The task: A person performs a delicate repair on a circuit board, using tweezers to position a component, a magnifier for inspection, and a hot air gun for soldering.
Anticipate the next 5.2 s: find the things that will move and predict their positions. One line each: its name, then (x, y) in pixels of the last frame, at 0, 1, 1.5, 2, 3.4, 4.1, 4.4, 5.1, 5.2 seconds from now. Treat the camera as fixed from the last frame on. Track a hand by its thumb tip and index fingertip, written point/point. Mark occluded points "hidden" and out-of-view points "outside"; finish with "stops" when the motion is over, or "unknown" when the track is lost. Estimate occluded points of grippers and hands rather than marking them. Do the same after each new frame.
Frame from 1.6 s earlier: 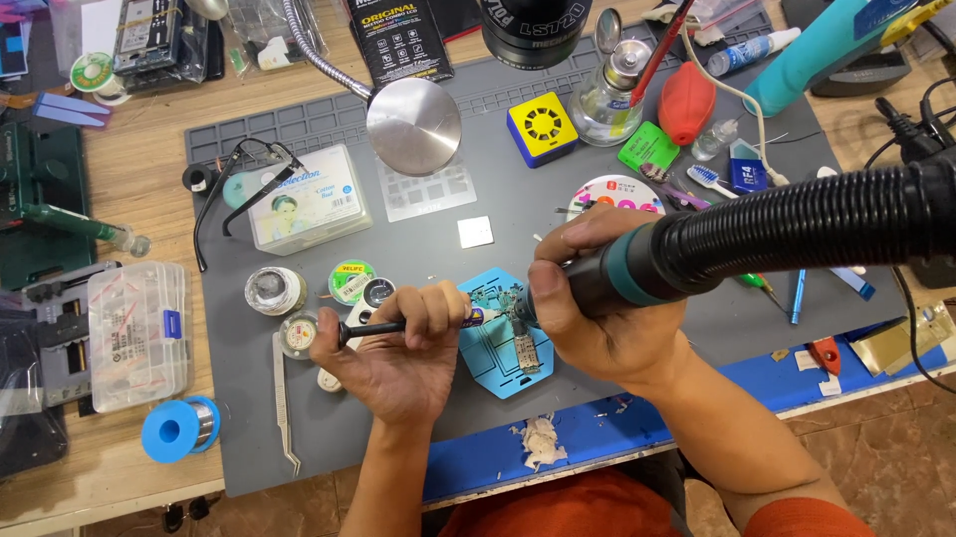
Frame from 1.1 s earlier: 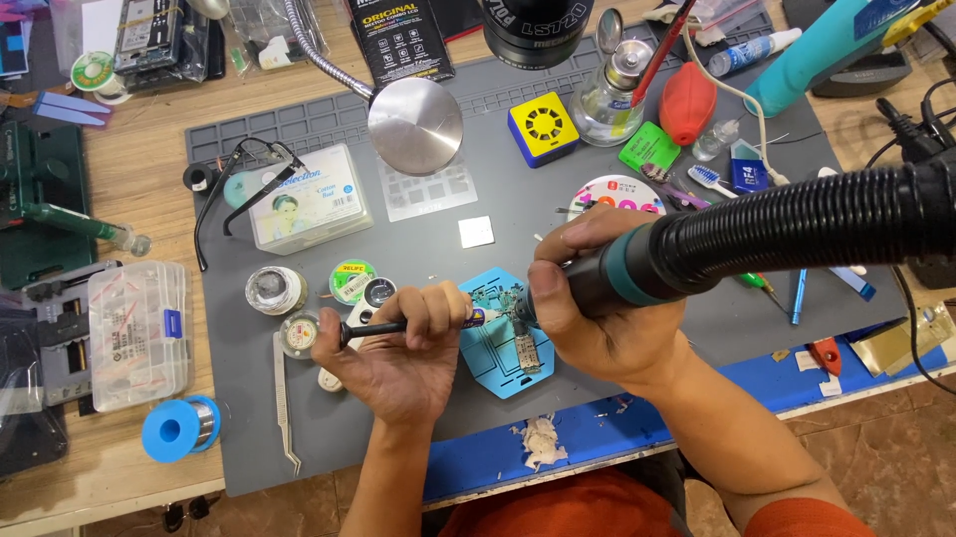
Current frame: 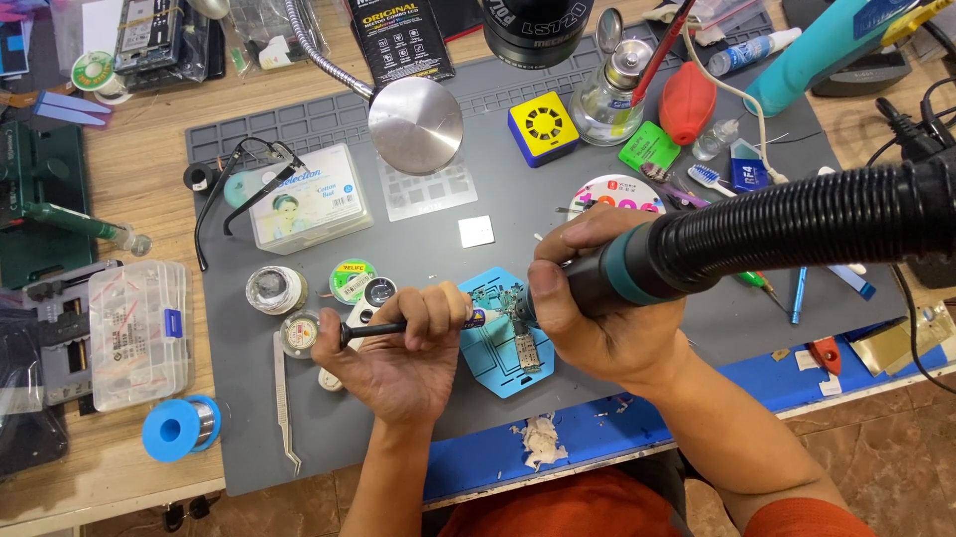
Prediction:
black and teal hot air gun: (612, 276) (611, 276) (612, 275) (609, 276) (607, 279) (627, 270) stops
purple flux syringe: (421, 325) (419, 326) (419, 332) (422, 331) (396, 340) (404, 342) (439, 326) (447, 320) (447, 320)
left hand: (327, 311)/(403, 346) (327, 313)/(404, 347) (324, 320)/(401, 355) (328, 318)/(404, 355) (275, 351)/(381, 362) (284, 344)/(387, 364) (336, 321)/(416, 347) (352, 311)/(428, 343) (353, 311)/(428, 343)
right hand: (535, 270)/(576, 241) (536, 270)/(573, 242) (537, 269)/(575, 239) (536, 269)/(573, 240) (535, 273)/(572, 243) (553, 263)/(595, 231) stops

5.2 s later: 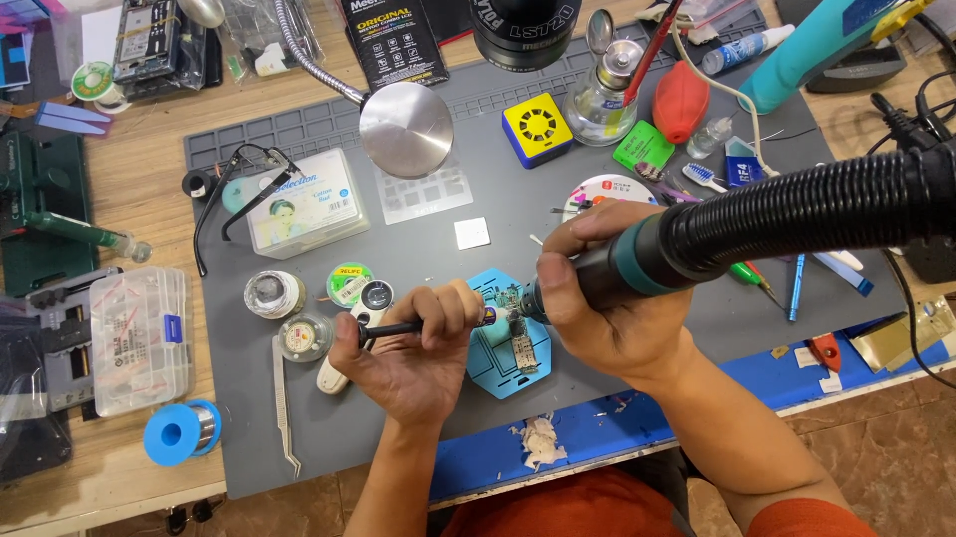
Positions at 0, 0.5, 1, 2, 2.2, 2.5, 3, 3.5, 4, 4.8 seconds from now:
black and teal hot air gun: (618, 267) (619, 268) (624, 268) (619, 270) (618, 271) (614, 273) (598, 278) (595, 273) (590, 261) (596, 246)
purple flux syringe: (433, 324) (433, 325) (434, 326) (433, 330) (417, 336) (343, 360) (421, 367) (400, 359) stops
left hand: (345, 315)/(421, 346) (346, 315)/(422, 345) (346, 319)/(421, 349) (345, 322)/(421, 352) (312, 337)/(402, 361) (365, 387)/(373, 343) (442, 372)/(421, 342) (615, 473)/(602, 454) (621, 400)/(638, 366) (664, 422)/(671, 426)
right hand: (545, 261)/(585, 232) (546, 261)/(585, 231) (550, 263)/(593, 230) (544, 263)/(585, 233) (544, 266)/(584, 237) (538, 270)/(575, 241) (525, 274)/(559, 243) (529, 270)/(563, 241) (515, 270)/(547, 232) (522, 259)/(554, 219)

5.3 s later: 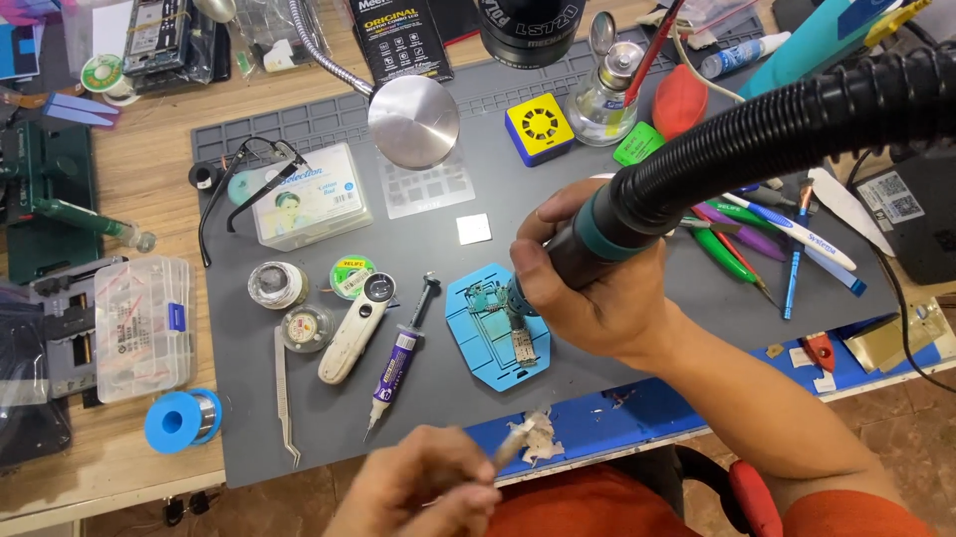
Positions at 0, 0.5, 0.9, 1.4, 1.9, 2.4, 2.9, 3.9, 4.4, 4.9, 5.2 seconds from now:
black and teal hot air gun: (592, 243) (594, 245) (591, 258) (604, 259) (605, 258) (598, 261) (607, 261) stops
straight metal tweezers: (497, 456) (330, 421) (369, 363) (410, 345) (426, 330) stops
left hand: (489, 490)/(483, 461) (318, 449)/(346, 389) (385, 355)/(393, 330) (422, 345)/(408, 315) (431, 330)/(416, 315) (431, 329)/(419, 318) stops
right hand: (522, 248)/(551, 213) (525, 250)/(557, 214) (524, 262)/(554, 229) (531, 256)/(567, 226) (531, 255)/(567, 223) (526, 255)/(562, 225) (534, 257)/(567, 225) stops

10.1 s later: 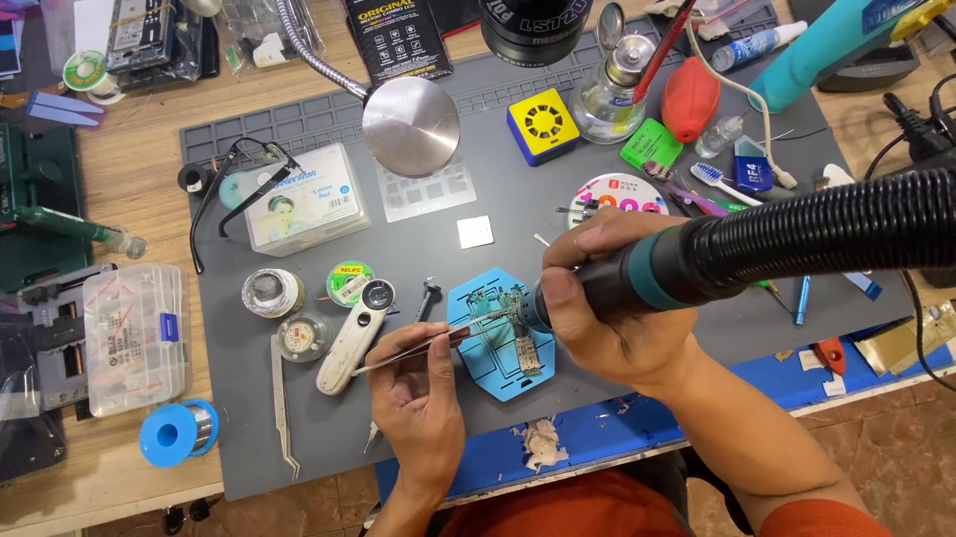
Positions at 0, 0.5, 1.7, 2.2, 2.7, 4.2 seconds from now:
straight metal tweezers: (429, 343) (428, 343) (429, 343) (429, 343) (429, 343) (356, 446)
left hand: (438, 347)/(425, 332) (439, 346)/(425, 332) (440, 346)/(427, 331) (440, 346)/(427, 331) (440, 346)/(427, 331) (346, 452)/(321, 450)

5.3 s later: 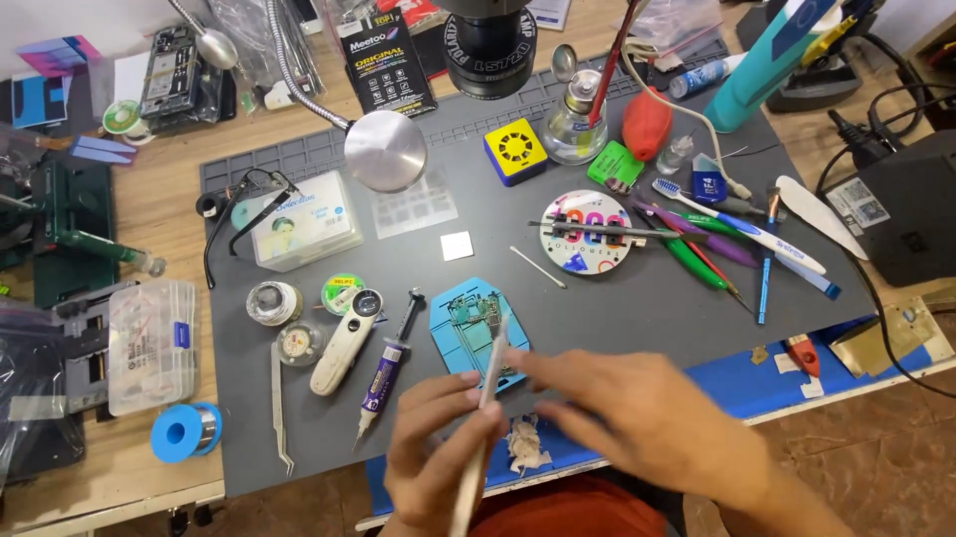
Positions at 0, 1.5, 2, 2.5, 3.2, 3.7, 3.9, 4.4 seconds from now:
straight metal tweezers: (481, 422) (579, 358) (580, 361) (585, 365) (584, 363) (561, 350) (560, 363) (550, 349)
blue holder with circuit board: (480, 337) (488, 342) (486, 344) (486, 343) (486, 343) (488, 354) (493, 372) (495, 358)
left hand: (499, 421)/(494, 403) (515, 395)/(460, 313) (515, 400)/(458, 319) (515, 403)/(455, 320) (517, 400)/(454, 318) (510, 412)/(457, 318) (493, 422)/(458, 332) (503, 406)/(449, 315)
right hand: (555, 407)/(528, 340) (544, 350)/(541, 320) (546, 352)/(542, 325) (549, 353)/(547, 326) (549, 351)/(543, 325) (524, 354)/(525, 310) (519, 419)/(523, 321) (530, 401)/(519, 324)

